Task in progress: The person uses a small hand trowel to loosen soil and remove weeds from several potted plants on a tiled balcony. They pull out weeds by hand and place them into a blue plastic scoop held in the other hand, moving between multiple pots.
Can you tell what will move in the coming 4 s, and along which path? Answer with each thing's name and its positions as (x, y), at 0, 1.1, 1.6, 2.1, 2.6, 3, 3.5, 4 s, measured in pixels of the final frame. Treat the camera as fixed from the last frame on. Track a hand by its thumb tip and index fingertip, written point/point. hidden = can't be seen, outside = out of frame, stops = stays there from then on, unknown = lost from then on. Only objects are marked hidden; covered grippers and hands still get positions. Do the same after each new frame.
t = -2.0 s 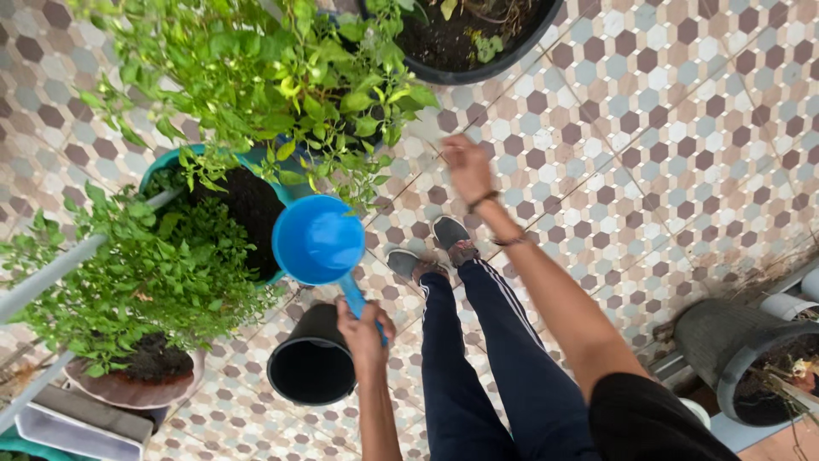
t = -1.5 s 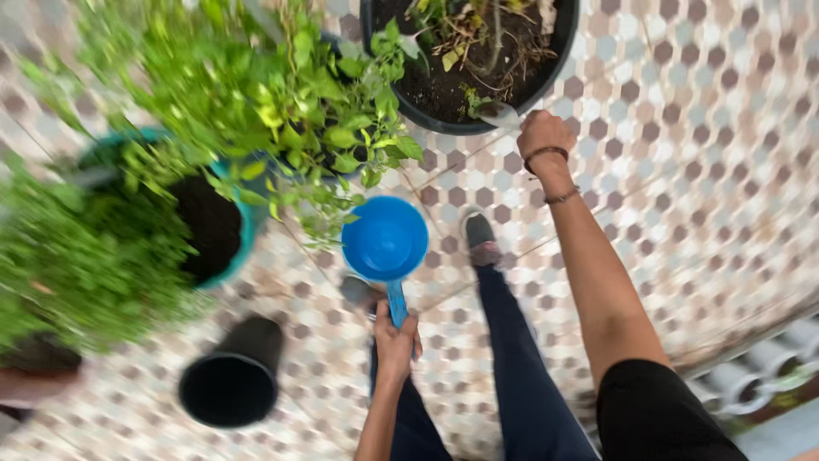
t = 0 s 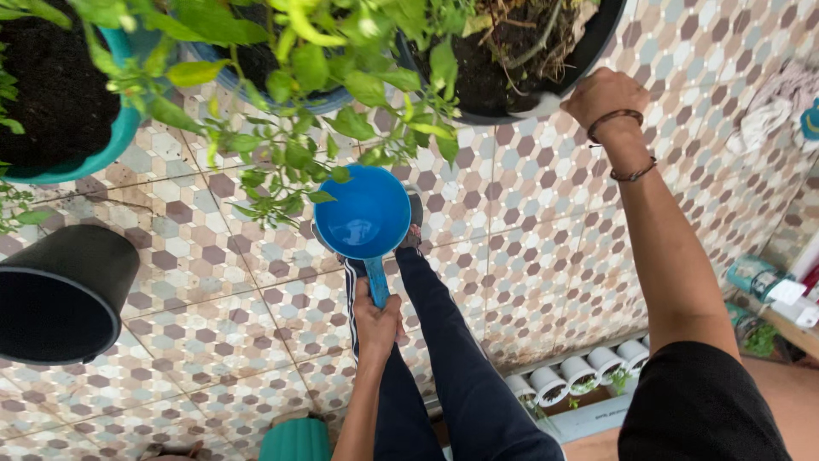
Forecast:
small grey hand trowel: (540, 108) (555, 64) (570, 71) (522, 83) (510, 92) stops
right hand: (565, 104)/(580, 99) (568, 83)/(568, 77) (587, 95)/(587, 93) (537, 98)/(540, 101) (533, 107)/(534, 103) (528, 109)/(536, 100) (538, 105)/(543, 99) (529, 112)/(535, 105)

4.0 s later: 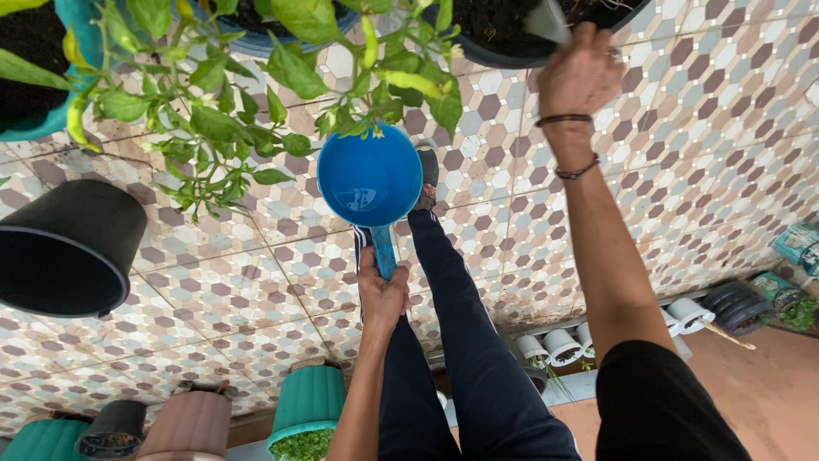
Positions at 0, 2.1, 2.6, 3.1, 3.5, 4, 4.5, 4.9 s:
blue plastic scoop: (369, 175) (371, 179) (370, 178) (374, 175) (139, 267) (133, 310) (370, 235) (486, 245)
small grey hand trowel: (549, 22) (602, 32) stops
left hand: (402, 265)/(394, 261) (403, 265)/(395, 258) (403, 264)/(394, 257) (398, 270)/(383, 257) (238, 351)/(210, 337) (229, 367)/(208, 359) (361, 335)/(352, 319) (458, 340)/(450, 312)

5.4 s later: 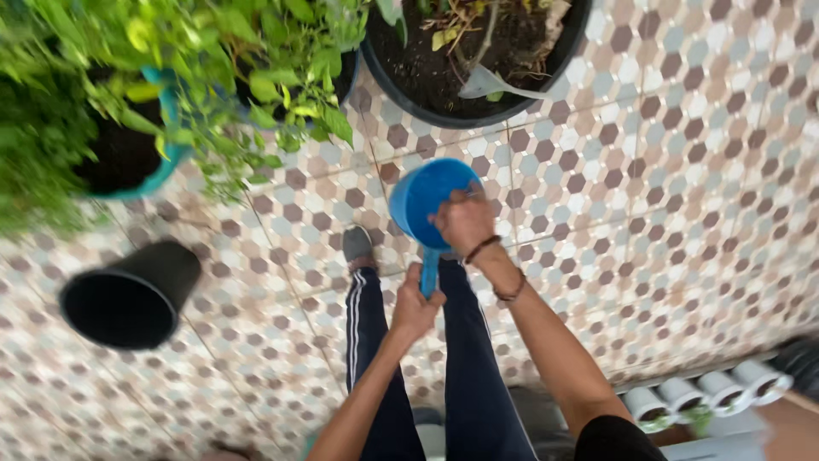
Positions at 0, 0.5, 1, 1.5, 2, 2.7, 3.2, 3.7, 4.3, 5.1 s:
blue plastic scoop: (435, 204) (403, 203) (377, 209) (373, 210) (371, 212) (377, 110) (341, 93) (306, 117) (348, 195) (377, 206)
small grey hand trowel: (485, 83) (455, 83) (388, 85) (406, 72) (405, 71) (408, 84) (402, 80) (407, 82) (412, 84) (444, 80)
left hand: (440, 290)/(429, 269) (430, 277)/(419, 264) (409, 279)/(401, 272) (406, 280)/(398, 272) (402, 284)/(393, 276) (426, 202)/(397, 184) (395, 172)/(365, 150) (362, 199)/(349, 191) (381, 274)/(372, 267) (403, 288)/(394, 281)
right hand: (438, 210)/(448, 211) (530, 90)/(521, 84) (453, 99)/(453, 96) (470, 96)/(468, 94) (460, 86)/(462, 89) (443, 107)/(447, 109) (450, 112)/(453, 114) (433, 77)/(444, 81) (464, 91)/(477, 93) (479, 82)/(487, 82)

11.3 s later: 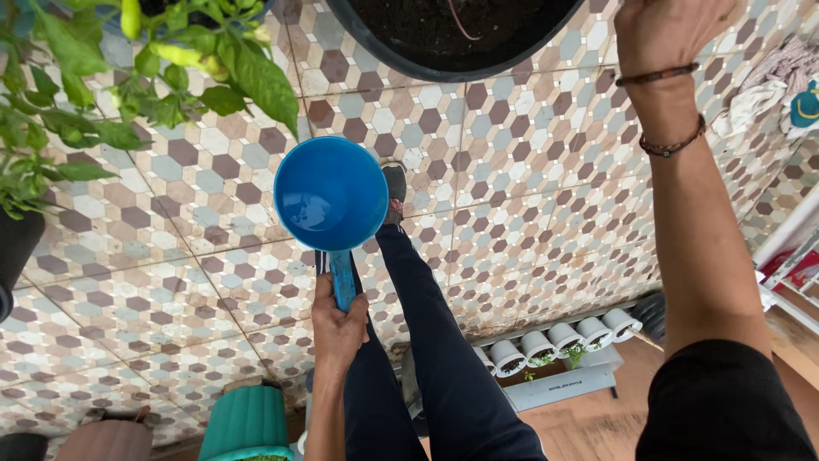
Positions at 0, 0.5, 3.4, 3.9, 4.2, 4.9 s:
blue plastic scoop: (330, 195) (330, 199) (299, 195) (307, 194) (310, 193) (320, 194)
left hand: (362, 295)/(354, 288) (361, 297)/(352, 287) (334, 296)/(323, 282) (341, 296)/(332, 285) (342, 300)/(332, 287) (351, 301)/(340, 284)

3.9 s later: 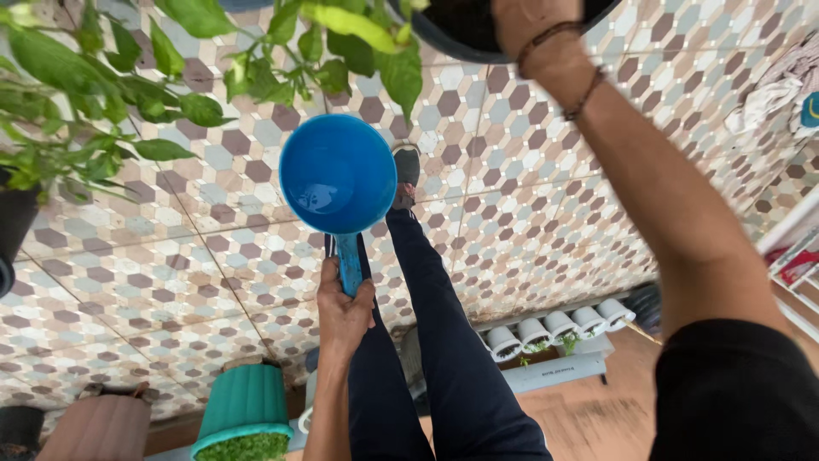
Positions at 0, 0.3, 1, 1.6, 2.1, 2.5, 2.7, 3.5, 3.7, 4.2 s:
blue plastic scoop: (338, 175) (342, 175) (354, 177) (353, 166) (347, 173) (364, 187) (382, 194) (434, 192) (476, 179) (569, 112)
small grey hand trowel: hidden hidden (452, 16) (448, 8) (444, 1) outside outside (518, 30) (565, 30) outside
left hand: (370, 282)/(360, 271) (372, 287)/(361, 273) (382, 288)/(370, 271) (381, 279)/(368, 261) (374, 287)/(360, 270) (380, 299)/(368, 283) (391, 302)/(380, 287) (428, 301)/(415, 278) (465, 290)/(454, 277) (566, 232)/(556, 222)
right hand: (521, 13)/(526, 15) (556, 1)/(562, 13) (485, 18)/(488, 26) outside outside (481, 11)/(474, 25) (517, 17)/(514, 34) (520, 68)/(523, 65) (563, 65)/(564, 74) (672, 21)/(673, 15)

